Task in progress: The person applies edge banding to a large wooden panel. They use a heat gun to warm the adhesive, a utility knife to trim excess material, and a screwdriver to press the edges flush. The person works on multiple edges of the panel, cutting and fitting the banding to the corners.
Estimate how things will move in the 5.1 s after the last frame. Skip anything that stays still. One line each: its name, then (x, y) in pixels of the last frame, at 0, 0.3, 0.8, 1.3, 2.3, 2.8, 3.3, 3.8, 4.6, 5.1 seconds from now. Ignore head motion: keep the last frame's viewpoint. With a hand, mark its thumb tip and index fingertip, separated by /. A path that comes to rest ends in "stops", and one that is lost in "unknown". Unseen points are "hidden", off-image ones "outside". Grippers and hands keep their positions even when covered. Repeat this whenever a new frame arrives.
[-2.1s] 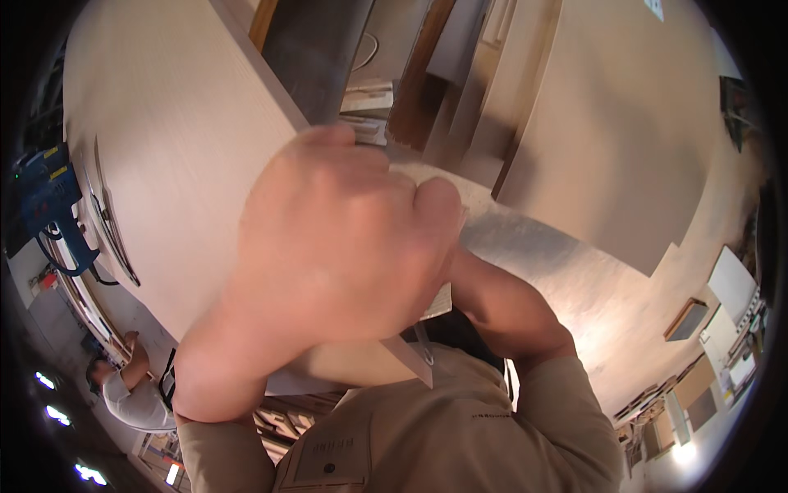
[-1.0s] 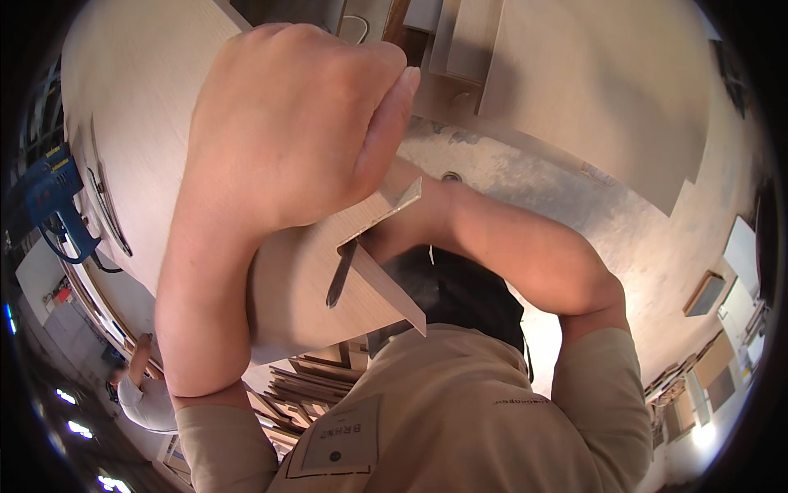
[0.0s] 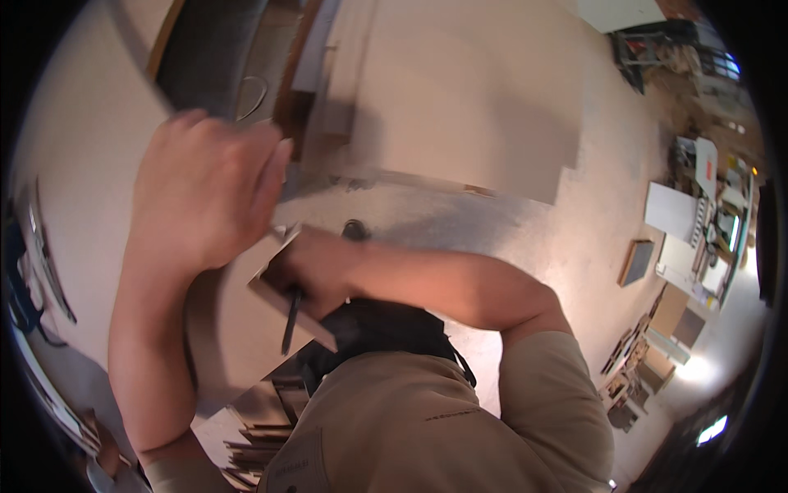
screwdriver-like tool with yellow-green handle: (292, 314) (333, 295) (347, 294) (320, 271) (376, 276) (376, 277) (355, 258) (305, 228) (343, 197) (318, 223)
left hand: (271, 149)/(247, 168) (293, 157)/(275, 174) (280, 154)/(272, 159) (287, 140)/(267, 157) (281, 153)/(267, 146) (284, 147)/(272, 143) (276, 151)/(263, 148) (295, 134)/(274, 152) (295, 138)/(268, 161) (289, 141)/(270, 161)
right hand: (279, 304)/(276, 293) (302, 297)/(299, 285) (309, 308)/(300, 292) (290, 292)/(286, 273) (332, 290)/(324, 279) (332, 290)/(325, 279) (319, 277)/(315, 270) (278, 226)/(267, 200) (293, 210)/(296, 216) (270, 222)/(266, 219)

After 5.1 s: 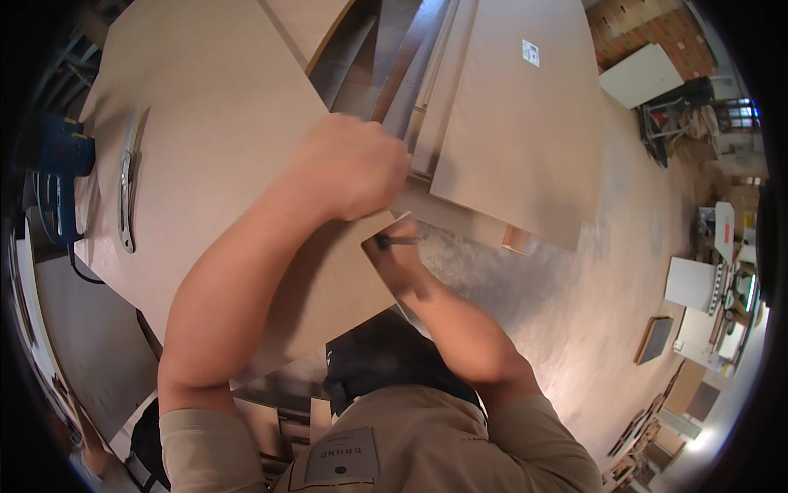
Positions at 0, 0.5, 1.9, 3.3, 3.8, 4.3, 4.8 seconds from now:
screwdriver-like tool with yellow-green handle: (390, 242) (380, 244) (453, 300) (114, 215) (95, 224) stops
metal utility knife: (128, 182) (128, 182) (128, 182) (128, 182) (128, 182) (206, 136) (156, 326)
left hand: (392, 165)/(371, 177) (382, 166)/(367, 175) (396, 177)/(380, 184) (159, 369)/(162, 372) (136, 324)/(137, 327) (142, 319)/(143, 322) (129, 295)/(134, 308)
right hand: (353, 231)/(349, 227) (354, 211)/(355, 210) (439, 289)/(438, 305) (118, 182)/(108, 130) (105, 184)/(113, 169) (208, 161)/(221, 103) (146, 345)/(162, 341)

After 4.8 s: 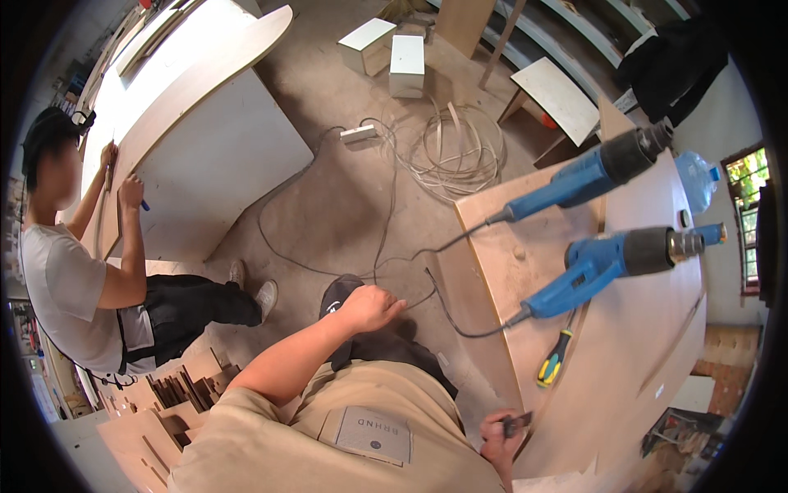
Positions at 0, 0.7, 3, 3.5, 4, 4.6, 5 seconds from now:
metal utility knife: (517, 424) (388, 175) hidden hidden hidden (525, 94) hidden
long beige edge banding strip: (456, 150) (456, 150) (520, 189) (560, 173) (607, 154) (455, 98) outside
left hand: (403, 306)/(384, 311) (326, 178)/(320, 188) (483, 98)/(489, 93) (524, 60)/(527, 66) (523, 11)/(550, 29) outside outside
right hand: (489, 425)/(486, 422) (375, 172)/(364, 183) unknown

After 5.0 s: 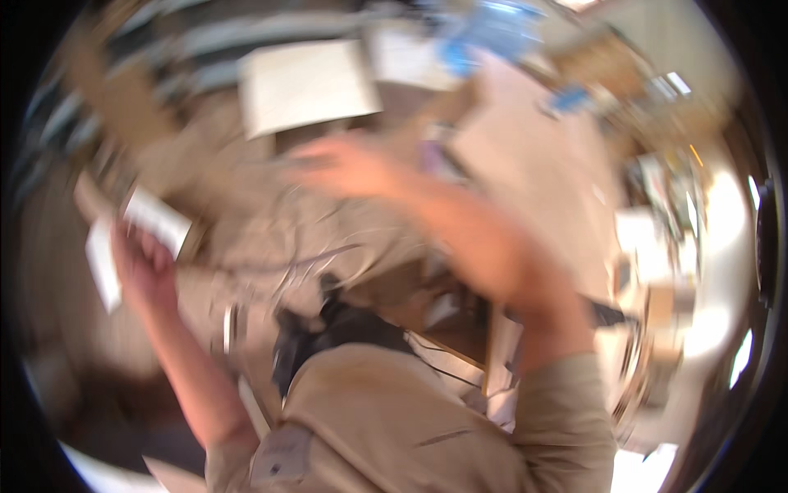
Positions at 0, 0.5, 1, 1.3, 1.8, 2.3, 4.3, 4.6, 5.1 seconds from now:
metal utility knife: hidden hidden hidden hidden (310, 324) hidden (484, 314) (489, 338) (475, 352)
long beige edge banding strip: (98, 207) (211, 219) (230, 227) (187, 208) (228, 261) (110, 222) (469, 270) (476, 274) (482, 311)
left hand: (117, 226)/(132, 224) (236, 271)/(242, 280) (235, 323)/(238, 313) (172, 233)/(200, 226) (173, 195)/(194, 186) (85, 209)/(98, 212) (452, 266)/(432, 265) (449, 277)/(445, 271) (423, 295)/(434, 288)
right hand: (299, 181)/(296, 172) (191, 155)/(222, 114) (246, 164)/(251, 160) (209, 296)/(203, 266) (297, 335)/(297, 321) (333, 320)/(328, 311) (481, 319)/(478, 308) (475, 333)/(483, 331) (466, 351)/(476, 340)

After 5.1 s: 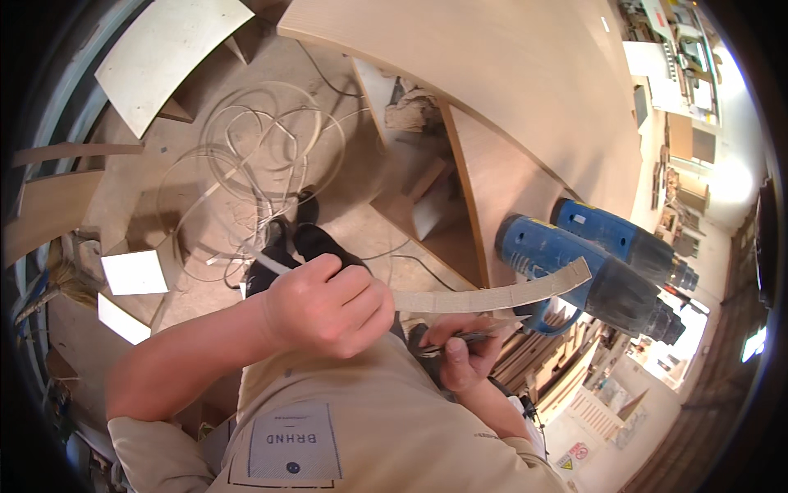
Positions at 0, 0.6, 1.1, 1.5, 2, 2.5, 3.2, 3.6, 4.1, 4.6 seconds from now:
metal utility knife: (461, 340) (475, 337) (501, 330) (513, 337) (526, 330) (537, 325) (535, 316) (527, 312) (526, 301) (525, 304)
long beige edge banding strip: (456, 301) (486, 303) (489, 307) (480, 309) (466, 296) (463, 290) (428, 289) (416, 296) (466, 281) (482, 279)
left hand: (357, 300)/(366, 292) (376, 294)/(388, 282) (387, 295)/(398, 285) (400, 301)/(414, 276) (390, 303)/(396, 263) (367, 293)/(377, 258) (272, 169)/(362, 248) (274, 203)/(359, 256) (366, 299)/(353, 290) (368, 292)/(353, 283)
right hand: (449, 338)/(460, 322) (449, 346)/(451, 331) (471, 319)/(491, 284) (482, 324)/(509, 288) (516, 319)/(537, 281) (562, 317)/(568, 279) (558, 303)/(568, 266) (555, 301)/(565, 262) (542, 283)/(542, 239) (532, 287)/(538, 243)

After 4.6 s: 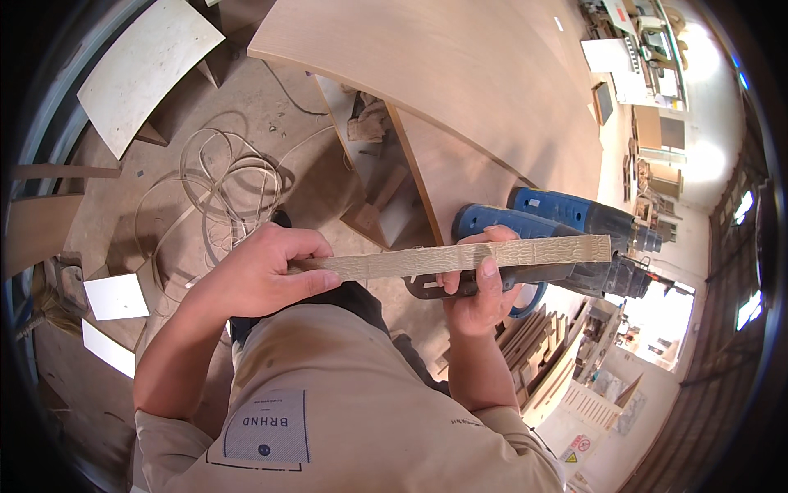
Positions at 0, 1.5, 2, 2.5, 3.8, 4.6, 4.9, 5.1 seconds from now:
metal utility knife: (483, 280) (464, 261) (481, 251) (484, 241) (418, 261) (429, 213) stops
long beige edge banding strip: (437, 259) (420, 242) (373, 251) (363, 250) (442, 169) (472, 162) stops
left hand: (332, 281)/(319, 275) (307, 273)/(297, 264) (263, 217)/(305, 269) (252, 260)/(274, 279) (379, 198)/(367, 206) (405, 180)/(395, 190) (412, 177)/(399, 188) (412, 176)/(400, 184)
right hand: (487, 262)/(488, 222) (460, 241)/(454, 214) (492, 219)/(492, 201) (517, 203)/(518, 184) (406, 280)/(406, 240) (430, 236)/(432, 229) (429, 234)/(435, 237) (424, 232)/(434, 239)

